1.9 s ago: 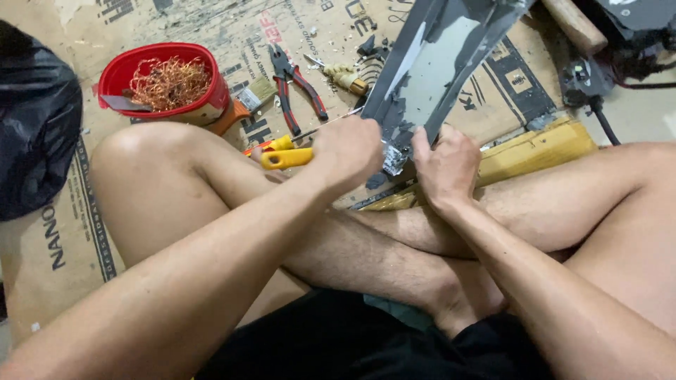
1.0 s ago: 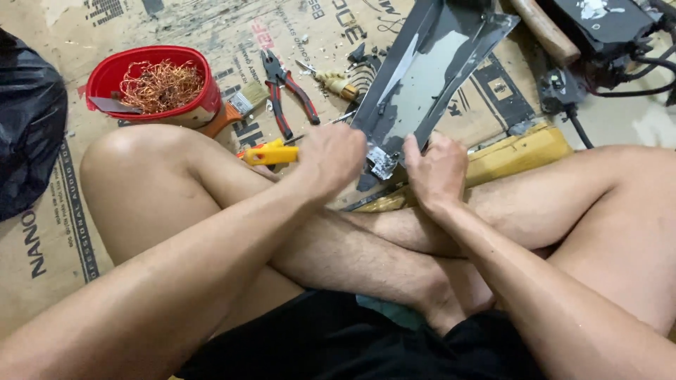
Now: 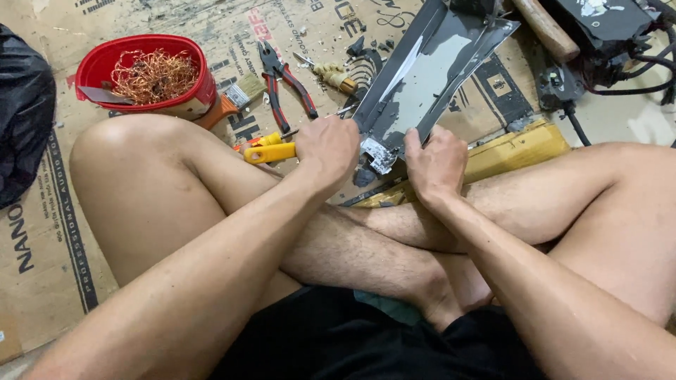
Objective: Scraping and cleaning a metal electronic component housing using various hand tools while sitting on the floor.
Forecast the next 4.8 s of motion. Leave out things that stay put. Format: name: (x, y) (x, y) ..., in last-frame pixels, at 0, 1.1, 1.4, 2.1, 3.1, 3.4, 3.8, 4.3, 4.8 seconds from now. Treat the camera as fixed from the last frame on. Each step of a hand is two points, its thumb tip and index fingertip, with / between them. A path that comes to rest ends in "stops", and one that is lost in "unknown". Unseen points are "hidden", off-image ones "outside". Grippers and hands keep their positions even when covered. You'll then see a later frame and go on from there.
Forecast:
yellow-handled knife: (288, 151) (293, 151) (291, 148) (290, 147) (288, 146) (292, 149) (306, 123) (298, 144) (297, 147)
left hand: (341, 134)/(340, 146) (347, 139)/(344, 146) (347, 134)/(343, 143) (345, 137)/(342, 145) (353, 139)/(345, 146) (360, 144)/(353, 145) (358, 137)/(349, 144) (359, 137)/(353, 144) (359, 142)/(354, 145)
right hand: (418, 133)/(414, 149) (418, 134)/(416, 150) (420, 131)/(418, 146) (420, 130)/(422, 135) (425, 130)/(422, 133) (425, 131)/(427, 134) (423, 130)/(431, 129) stops

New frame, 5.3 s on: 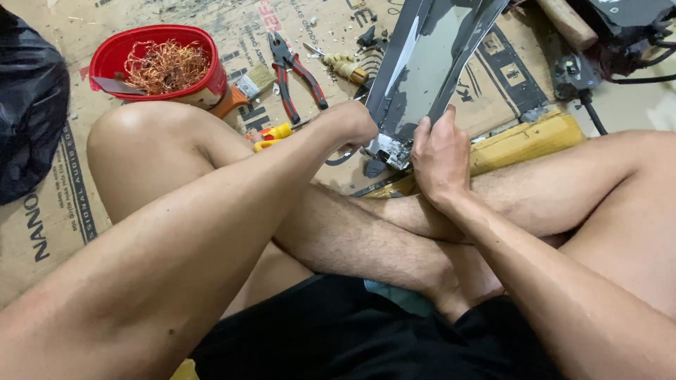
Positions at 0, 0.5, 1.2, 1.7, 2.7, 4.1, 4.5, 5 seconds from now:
gray metal housing: (428, 60) (429, 64) (431, 61) (428, 65) (441, 68) (439, 67) (436, 67) (432, 64)
yellow-handled knife: (264, 145) (279, 147) (311, 152) (315, 156) (313, 153) (309, 153) (302, 155) (308, 153)
left hand: (362, 140)/(359, 145) (371, 136)/(365, 144) (369, 141)/(365, 151) (374, 153)/(371, 162) (375, 164)/(365, 154) (363, 140)/(362, 149) (359, 143)/(356, 151) (362, 147)/(359, 155)
right hand: (432, 116)/(429, 120) (431, 119)/(436, 115) (423, 121)/(428, 119) (424, 118)/(425, 124) (435, 120)/(430, 128) (427, 130)/(432, 133) (427, 128)/(433, 129) (434, 116)/(431, 122)

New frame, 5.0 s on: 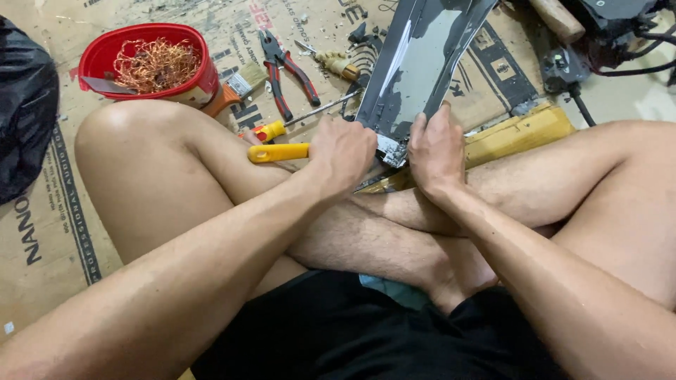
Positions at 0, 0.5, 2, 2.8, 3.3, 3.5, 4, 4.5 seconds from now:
gray metal housing: (423, 61) (419, 60) (418, 93) (457, 119) stops
yellow-handled knife: (302, 151) (304, 153) hidden (267, 124) stops
short beige-handled screwdriver: (331, 61) (331, 61) hidden (360, 106) stops
left hand: (356, 144)/(353, 153) (360, 148)/(357, 154) (348, 74)/(325, 68) (377, 140)/(379, 132) (383, 135)/(373, 125) (386, 146)/(374, 136) stops
right hand: (425, 112)/(423, 119) (426, 112)/(425, 117) (409, 141)/(433, 128) (395, 151)/(435, 91) (394, 150)/(427, 100) stops

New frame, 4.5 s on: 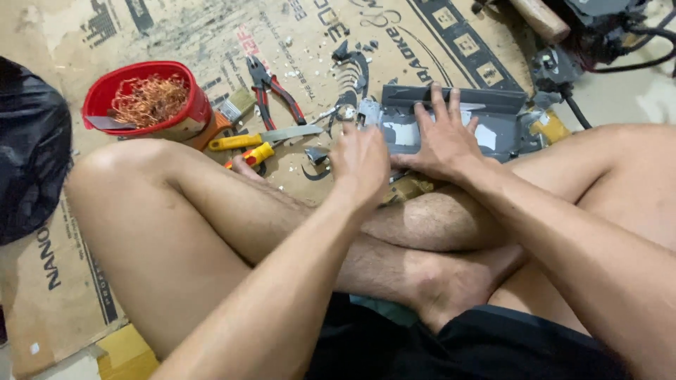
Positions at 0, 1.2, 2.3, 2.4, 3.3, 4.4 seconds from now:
gray metal housing: (449, 125) (449, 125) (428, 67) (418, 65) (371, 141) (372, 140)
left hand: (383, 153)/(364, 143) (372, 144)/(359, 129) (329, 153)/(327, 127) (325, 141)/(319, 113) (413, 118)/(425, 98) (413, 126)/(427, 98)
right hand: (388, 156)/(417, 107) (384, 159)/(419, 106) (457, 20)/(469, 22) (456, 48)/(449, 53) (444, 95)/(446, 88) (450, 92)/(447, 83)

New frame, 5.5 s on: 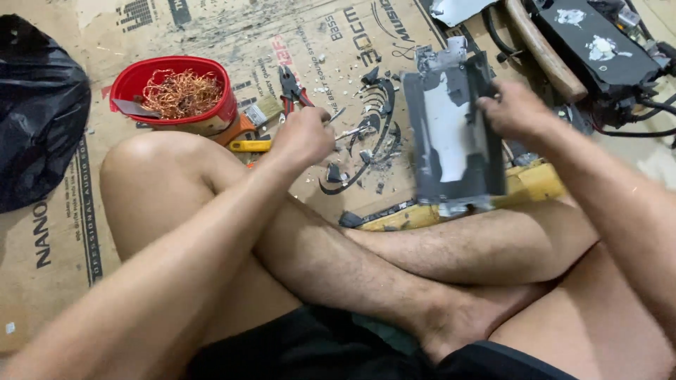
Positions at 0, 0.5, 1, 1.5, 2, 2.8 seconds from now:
gray metal housing: (452, 132) (491, 137) (486, 143) (487, 150) stops
yellow-handled knife: (264, 146) (264, 146) (264, 146) (303, 157) (326, 174) (333, 177)
short beige-handled screwdriver: (322, 127) (308, 124) (293, 121) (286, 121) stops
left hand: (330, 128)/(328, 121) (321, 142)/(324, 133) (315, 145)/(315, 136) (368, 143)/(374, 139) (384, 162)/(378, 165) (382, 162)/(377, 162)
right hand: (475, 111)/(482, 100) (418, 147)/(453, 84) (442, 180)/(442, 157) (438, 180)/(433, 168) (418, 178)/(447, 141) (416, 172)/(447, 138)

